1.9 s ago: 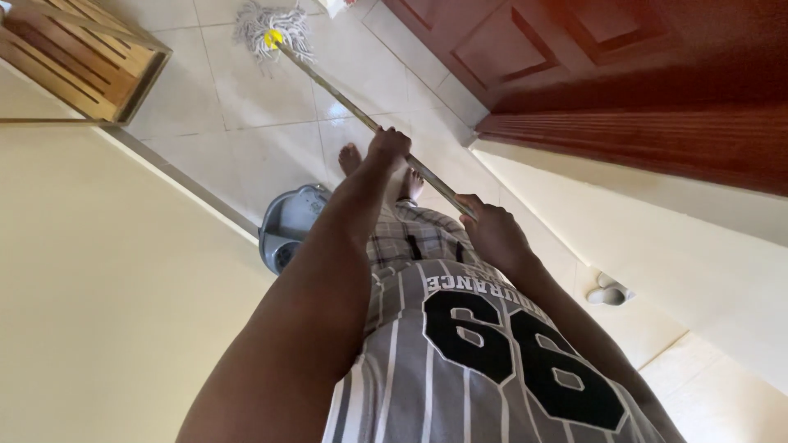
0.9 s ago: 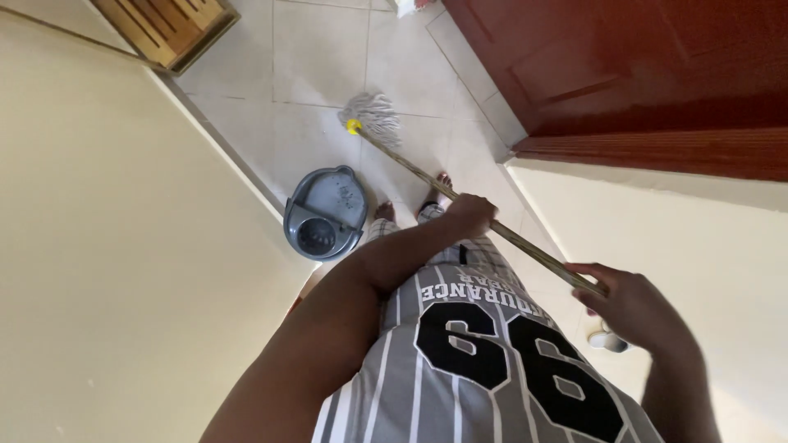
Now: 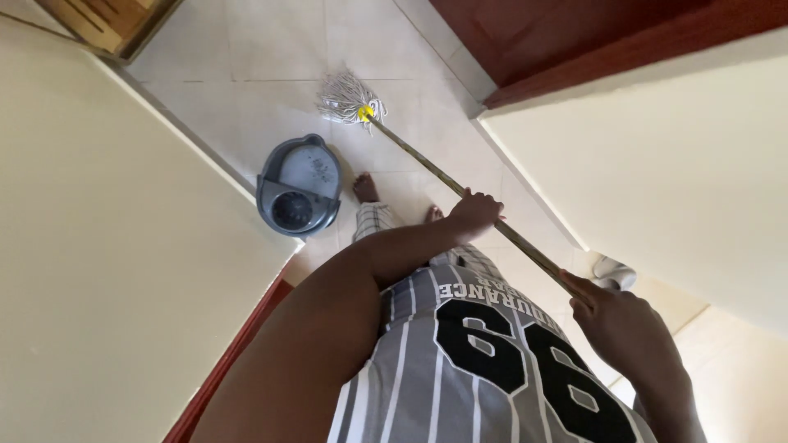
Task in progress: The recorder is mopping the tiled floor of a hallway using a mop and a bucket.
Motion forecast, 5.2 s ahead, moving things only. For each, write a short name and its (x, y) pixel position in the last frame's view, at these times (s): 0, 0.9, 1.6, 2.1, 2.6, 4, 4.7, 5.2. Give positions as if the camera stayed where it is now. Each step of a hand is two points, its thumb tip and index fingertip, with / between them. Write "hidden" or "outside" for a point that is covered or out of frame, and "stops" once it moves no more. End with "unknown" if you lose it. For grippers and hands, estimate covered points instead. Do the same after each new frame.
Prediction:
string mop with long handle and yellow collar: (443, 177) (494, 231) (477, 294) (337, 246) (252, 185) (185, 206) (214, 206) (111, 305)
left hand: (503, 221)/(492, 215) (537, 259)/(527, 252) (643, 365)/(609, 331) (408, 240)/(399, 231) (303, 170)/(295, 165) outside (160, 192)/(153, 192) outside
right hand: (572, 305)/(563, 278) (650, 359)/(642, 333) unknown

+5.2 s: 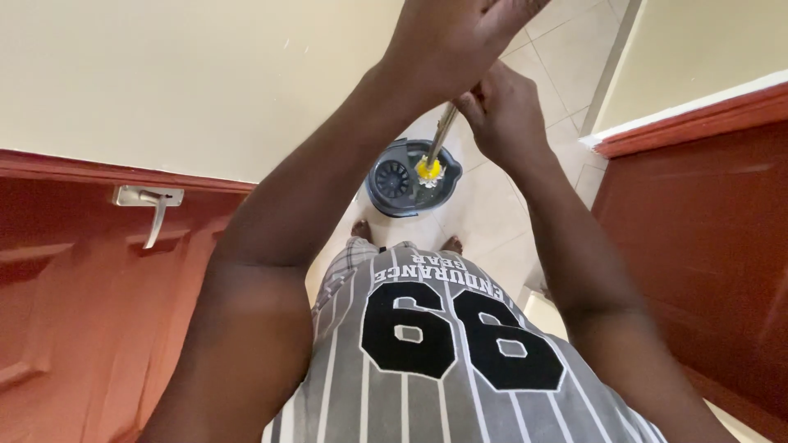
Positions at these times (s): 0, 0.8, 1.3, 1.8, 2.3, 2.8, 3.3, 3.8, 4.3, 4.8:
string mop with long handle and yellow collar: (448, 117) (411, 133) (413, 138) (406, 140) (418, 116) (423, 134) (411, 133) (416, 122) (430, 114) (465, 141)
left hand: (539, 4)/(522, 12) (450, 32)/(444, 39) (473, 41)/(460, 42) (478, 56)/(440, 91) (477, 76)/(426, 89) (516, 29)/(479, 60) (511, 42)/(460, 90) (495, 26)/(456, 78) (529, 34)/(472, 58) (574, 104)/(520, 102)
right hand: (452, 92)/(465, 80) (405, 131)/(408, 123) (398, 137)/(393, 113) (383, 121)/(382, 112) (394, 103)/(401, 77) (385, 115)/(395, 89) (378, 136)/(378, 127) (380, 117)/(377, 109) (407, 100)/(409, 106) (433, 114)/(433, 137)

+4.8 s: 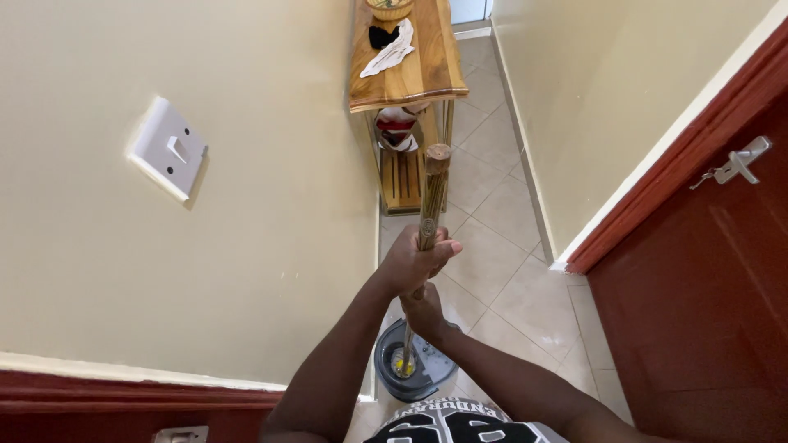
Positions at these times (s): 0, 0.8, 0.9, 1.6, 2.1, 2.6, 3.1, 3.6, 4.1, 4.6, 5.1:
string mop with long handle and yellow collar: (419, 293) (487, 294) (493, 293) (496, 257) (525, 220) (624, 80) (591, 65) (543, 82) (543, 19) outside outside
left hand: (456, 245)/(426, 255) (562, 268)/(535, 278) (569, 265)/(540, 274) (570, 218)/(549, 223) (593, 158)/(570, 168) (636, 67)/(635, 43) (557, 113)/(572, 131) (541, 105)/(543, 110) (534, 64)/(536, 67) (515, 31)/(515, 32) outside
right hand: (397, 286)/(404, 302) (453, 307)/(450, 306) (457, 303)/(456, 302) (479, 254)/(474, 272) (489, 232)/(490, 235) (601, 91)/(593, 88) (587, 48)/(592, 64) (560, 51)/(561, 62) outside outside outside

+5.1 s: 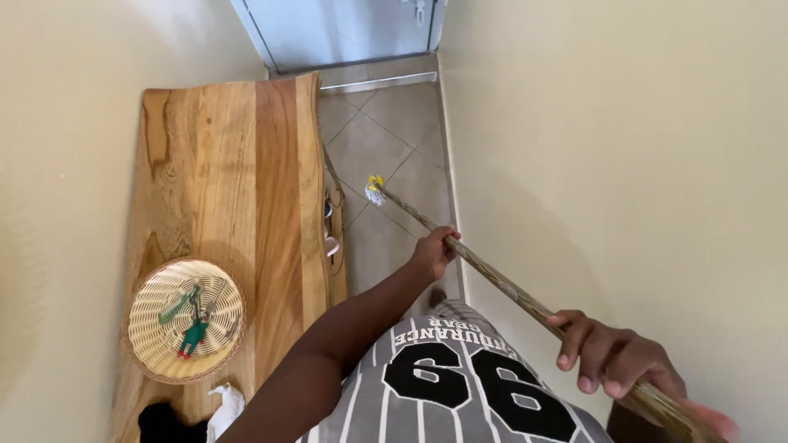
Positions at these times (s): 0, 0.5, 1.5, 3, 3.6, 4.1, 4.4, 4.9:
string mop with long handle and yellow collar: (456, 245) (448, 147) (388, 75) (379, 45) outside outside outside outside
left hand: (449, 228)/(451, 231) (438, 157)/(437, 161) (416, 107)/(414, 111) (394, 79)/(395, 84) (419, 32)/(421, 38) (349, 28)/(351, 35) (355, 35)/(354, 39) (371, 30)/(370, 32)
right hand: (723, 411)/(616, 391) (661, 180)/(573, 196) (460, 49)/(459, 56) (433, 18)/(429, 21) outside outside outside outside

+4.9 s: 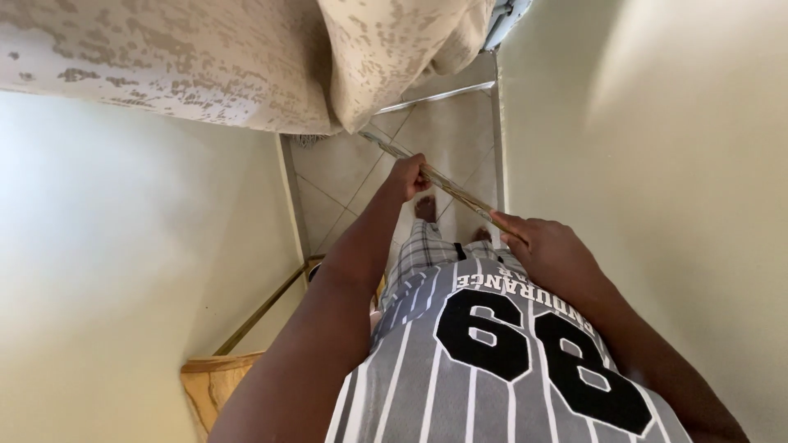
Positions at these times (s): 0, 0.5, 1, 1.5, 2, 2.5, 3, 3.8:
string mop with long handle and yellow collar: (406, 158) (472, 155) (550, 157) (567, 189) (577, 237) (542, 203) (480, 204) (510, 204)
left hand: (426, 160)/(425, 166) (485, 158)/(484, 167) (560, 168)/(554, 174) (573, 207)/(569, 216) (608, 265)/(591, 271) (550, 218)/(543, 226) (496, 215)/(495, 224) (528, 218)/(525, 223)
right hand: (502, 239)/(490, 212) (581, 258)/(569, 227) (645, 295)/(639, 263) (647, 347)/(643, 317) outside/(709, 419) (607, 344)/(615, 319) (591, 328)/(581, 286) (634, 316)/(630, 288)

